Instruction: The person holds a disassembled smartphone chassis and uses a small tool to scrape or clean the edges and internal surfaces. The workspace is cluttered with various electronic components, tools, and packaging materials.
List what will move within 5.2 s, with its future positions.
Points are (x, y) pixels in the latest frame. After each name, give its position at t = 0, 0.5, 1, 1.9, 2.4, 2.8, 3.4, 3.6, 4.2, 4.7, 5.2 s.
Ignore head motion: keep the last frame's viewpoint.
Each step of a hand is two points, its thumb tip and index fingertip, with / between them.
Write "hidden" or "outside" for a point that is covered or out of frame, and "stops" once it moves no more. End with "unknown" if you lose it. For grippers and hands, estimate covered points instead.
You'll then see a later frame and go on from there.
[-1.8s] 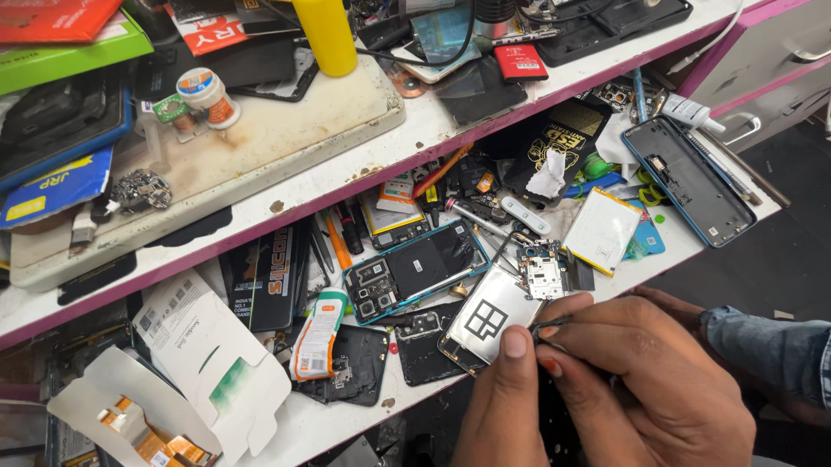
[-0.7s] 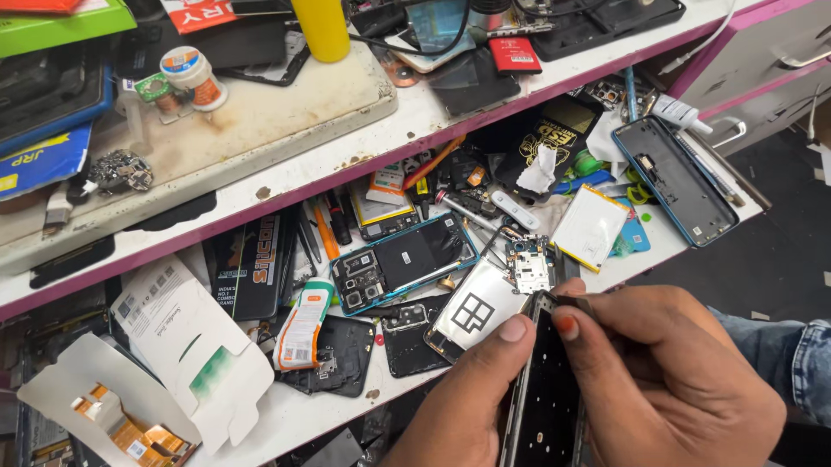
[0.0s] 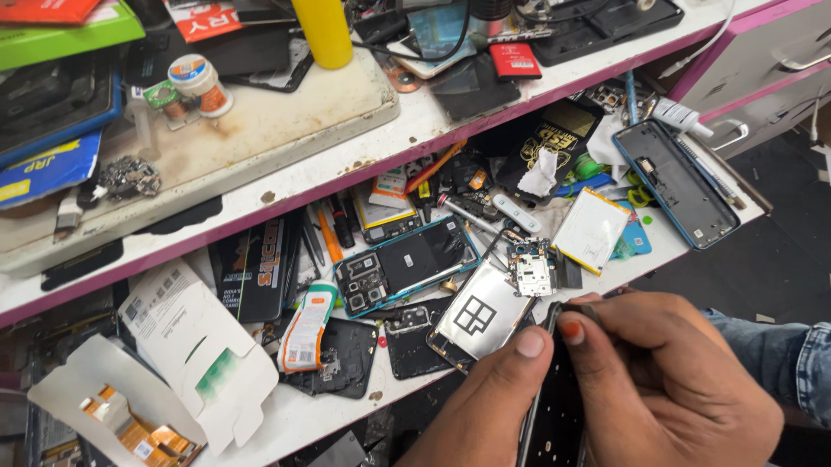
black and silver smartphone chassis: (554, 418) (544, 419) (531, 420) (554, 423) (568, 430) (567, 433) (551, 432) (548, 431) (552, 431) (542, 432) (519, 432)
small thin metal scraper blade: (579, 310) (571, 316) (550, 340) (580, 334) (591, 335) (599, 350) (570, 356) (568, 356) (590, 338) (575, 357) (540, 388)
left hand: (522, 337)/(553, 328) (512, 323)/(565, 315) (496, 316)/(580, 314) (514, 338)/(589, 312) (522, 356)/(599, 315) (536, 360)/(600, 326) (515, 343)/(557, 348) (522, 329)/(577, 353) (525, 340)/(580, 342) (520, 337)/(570, 366) (505, 327)/(586, 328)
right hand: (571, 318)/(587, 312) (567, 325)/(581, 319) (548, 350)/(561, 334) (571, 340)/(592, 328) (581, 344)/(598, 331) (575, 351)/(591, 333) (558, 356)/(575, 342) (554, 356)/(573, 341) (578, 347)/(595, 333) (563, 358)/(584, 339) (534, 387)/(544, 373)

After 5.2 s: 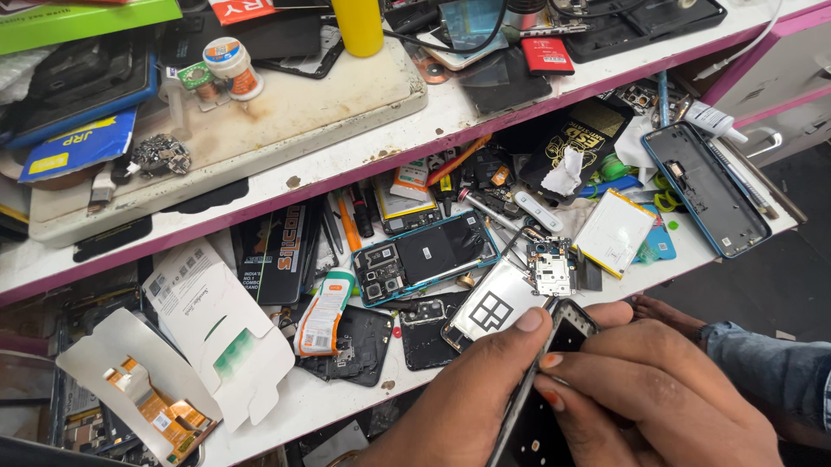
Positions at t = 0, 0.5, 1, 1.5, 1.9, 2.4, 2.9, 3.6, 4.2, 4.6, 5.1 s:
black and silver smartphone chassis: (535, 422) (530, 405) (549, 416) (548, 403) (541, 425) (542, 413) (528, 369) (528, 374) (541, 370) (581, 387) (603, 391)
small thin metal scraper blade: (558, 379) (591, 322) (601, 318) (610, 313) (618, 311) (625, 309) hidden hidden hidden (659, 300) (662, 283)
left hand: (525, 315)/(607, 321) (512, 317)/(586, 364) (529, 329)/(588, 358) (523, 342)/(590, 349) (540, 361)/(585, 405) (515, 426)/(546, 355) (524, 313)/(542, 368) (537, 392)/(539, 324) (508, 319)/(560, 349) (555, 319)/(613, 308) (564, 325)/(634, 290)
right hand: (552, 378)/(563, 364) (590, 348)/(604, 321) (570, 356)/(572, 325) (624, 313)/(627, 292) (592, 355)/(577, 318) (634, 331)/(642, 311) (536, 442)/(560, 412) (511, 459)/(550, 426) (567, 405)/(587, 338) (645, 330)/(660, 307) (651, 299)/(666, 287)

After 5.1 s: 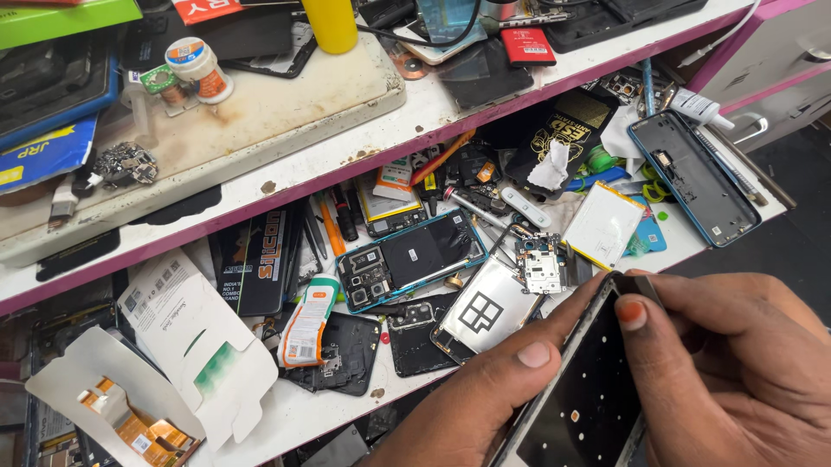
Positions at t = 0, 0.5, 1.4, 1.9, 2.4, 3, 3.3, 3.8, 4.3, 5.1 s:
black and silver smartphone chassis: (580, 405) (573, 407) (525, 372) (433, 333) (492, 357) (518, 365) (515, 363) (532, 366) (547, 361) (539, 359)
small thin metal scraper blade: (641, 287) (624, 294) (697, 283) hidden hidden (528, 439) hidden hidden hidden hidden
left hand: (537, 337)/(612, 295) (539, 343)/(594, 298) (467, 338)/(563, 326) (371, 271)/(475, 266) (436, 293)/(525, 301) (525, 422)/(492, 318) (521, 407)/(504, 327) (527, 364)/(541, 332) (514, 322)/(553, 318) (506, 332)/(553, 358)
right hand: (630, 304)/(645, 291) (612, 305)/(627, 300) (686, 310)/(684, 284) (718, 251)/(712, 239) (594, 367)/(600, 340) (526, 441)/(531, 419) outside/(531, 427) outside/(525, 421) (545, 455)/(540, 420) (537, 456)/(531, 426)

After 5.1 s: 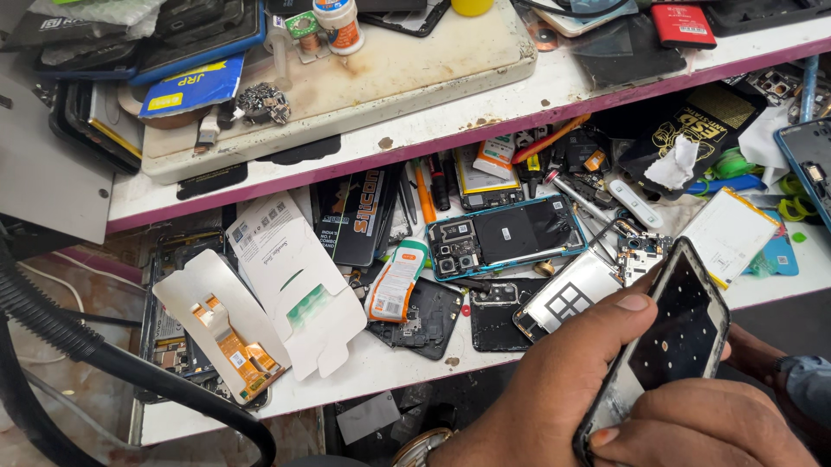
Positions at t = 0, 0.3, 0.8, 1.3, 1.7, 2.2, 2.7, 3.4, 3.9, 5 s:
black and silver smartphone chassis: (656, 358) (654, 358) (660, 359) (662, 355) (663, 348) (674, 348) (677, 350) (674, 361) (721, 398) (732, 403)
small thin metal scraper blade: hidden hidden hidden hidden (651, 428) (677, 400) (676, 397) (734, 336) (783, 283) (812, 302)
left hand: (617, 324)/(675, 359) (623, 320)/(679, 355) (631, 312)/(681, 319) (623, 295)/(688, 267) (625, 295)/(662, 250) (644, 293)/(691, 248) (648, 293)/(703, 246) (649, 302)/(705, 261) (686, 351)/(727, 277) (702, 361)/(742, 288)
right hand: (626, 457)/(630, 424) (630, 457)/(630, 426) (621, 450)/(634, 433) (613, 436)/(620, 450) (629, 424)/(641, 412) (655, 395)/(675, 387) (650, 392)/(672, 384) (692, 370)/(707, 368) (778, 293)/(788, 288) (781, 289)/(794, 284)

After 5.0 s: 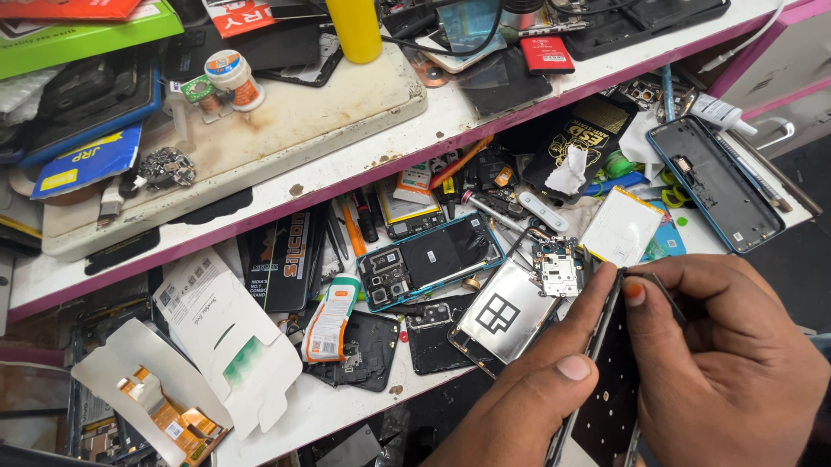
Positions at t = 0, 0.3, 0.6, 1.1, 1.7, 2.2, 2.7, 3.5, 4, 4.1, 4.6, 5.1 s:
black and silver smartphone chassis: (605, 392) (608, 394) (606, 393) (604, 393) (606, 393) (606, 393) (606, 392) (599, 391) (586, 388) (584, 385) (562, 367) (551, 356)
small thin metal scraper blade: (660, 288) (662, 291) (659, 292) (661, 285) (660, 293) (657, 294) (658, 296) (649, 309) (634, 331) (631, 333) (595, 374) (555, 433)
left hand: (570, 360)/(607, 284) (575, 365)/(610, 289) (573, 363)/(613, 286) (570, 364)/(611, 286) (568, 367)/(613, 287) (570, 369)/(612, 286) (569, 366)/(610, 289) (562, 362)/(601, 287) (558, 359)/(596, 282) (558, 350)/(595, 279) (533, 319)/(569, 262) (509, 310)/(544, 254)
right hand: (637, 281)/(645, 274) (638, 286)/(651, 278) (636, 283)/(648, 282) (639, 278)/(649, 278) (635, 285)/(645, 278) (633, 288)/(643, 281) (630, 287)/(645, 282) (618, 303)/(632, 295) (602, 323)/(618, 314) (602, 329)/(616, 318) (571, 374)/(584, 350) (538, 427)/(557, 416)

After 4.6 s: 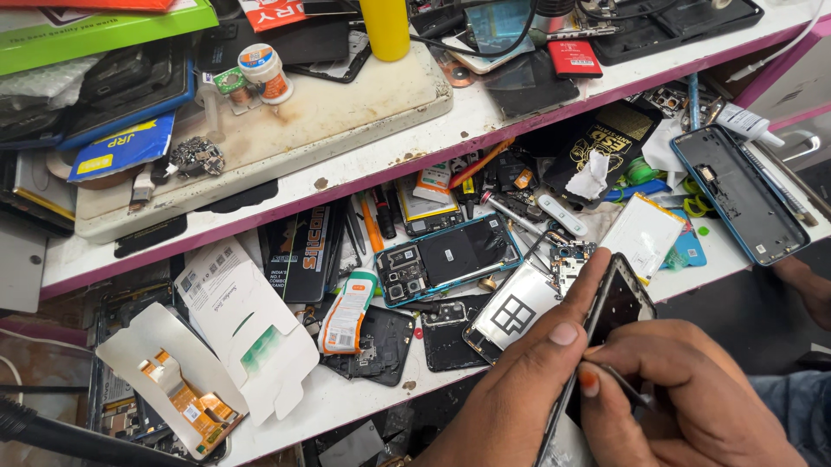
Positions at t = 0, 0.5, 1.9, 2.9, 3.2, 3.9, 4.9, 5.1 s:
black and silver smartphone chassis: (587, 370) (575, 358) (567, 365) (571, 361) (568, 361) (591, 362) (591, 363) (579, 368)
small thin metal scraper blade: (618, 379) (572, 437) hidden hidden (581, 412) (607, 371) (610, 361) (601, 360)
left hand: (560, 320)/(596, 266) (535, 310)/(570, 256) (524, 301)/(577, 258) (534, 333)/(556, 268) (529, 313)/(549, 259) (545, 313)/(585, 261) (548, 310)/(588, 267) (544, 306)/(587, 259)
right hand: (592, 378)/(607, 355) (554, 430)/(575, 420) outside/(532, 445) (531, 450)/(548, 439) (567, 418)/(583, 403) (588, 375)/(604, 359) (595, 370)/(612, 363) (595, 373)/(604, 358)

